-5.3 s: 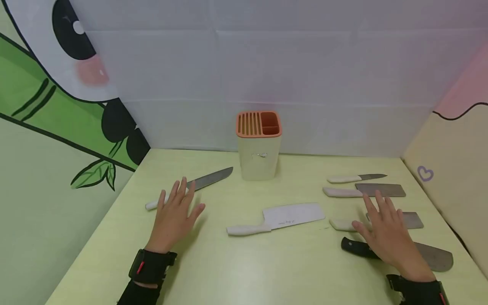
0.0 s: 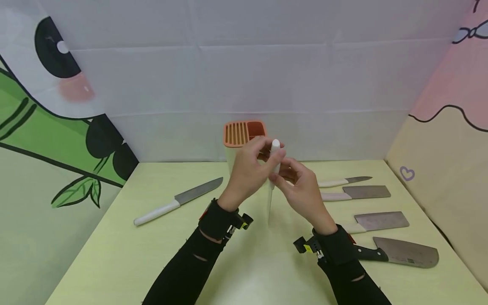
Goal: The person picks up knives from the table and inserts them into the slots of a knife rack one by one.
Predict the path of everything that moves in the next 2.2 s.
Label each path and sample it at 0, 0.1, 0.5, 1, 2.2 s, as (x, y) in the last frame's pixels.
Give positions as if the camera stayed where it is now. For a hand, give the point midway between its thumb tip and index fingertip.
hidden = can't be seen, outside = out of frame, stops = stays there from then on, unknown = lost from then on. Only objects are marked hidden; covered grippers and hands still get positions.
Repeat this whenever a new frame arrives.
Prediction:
white cleaver with white blade: (272, 180) (272, 180) (270, 179) (257, 171) (235, 149)
left hand: (275, 150) (275, 151) (272, 151) (258, 141) (233, 111)
right hand: (263, 170) (263, 170) (262, 169) (272, 154) (244, 155)

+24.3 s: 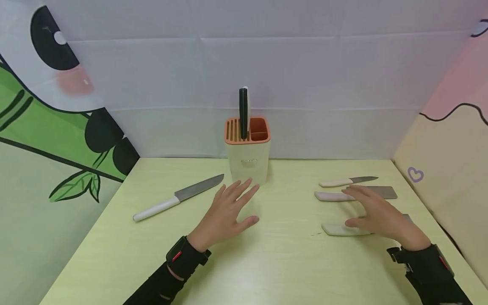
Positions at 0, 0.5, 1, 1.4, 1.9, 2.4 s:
steel cleaver with cream handle: (367, 227) (367, 227) (369, 226) (368, 224) (365, 221) (347, 215)
left hand: (250, 202) (265, 215) (270, 218) unknown
right hand: (336, 207) (339, 223) (340, 230) (339, 229) (334, 220) (319, 212)

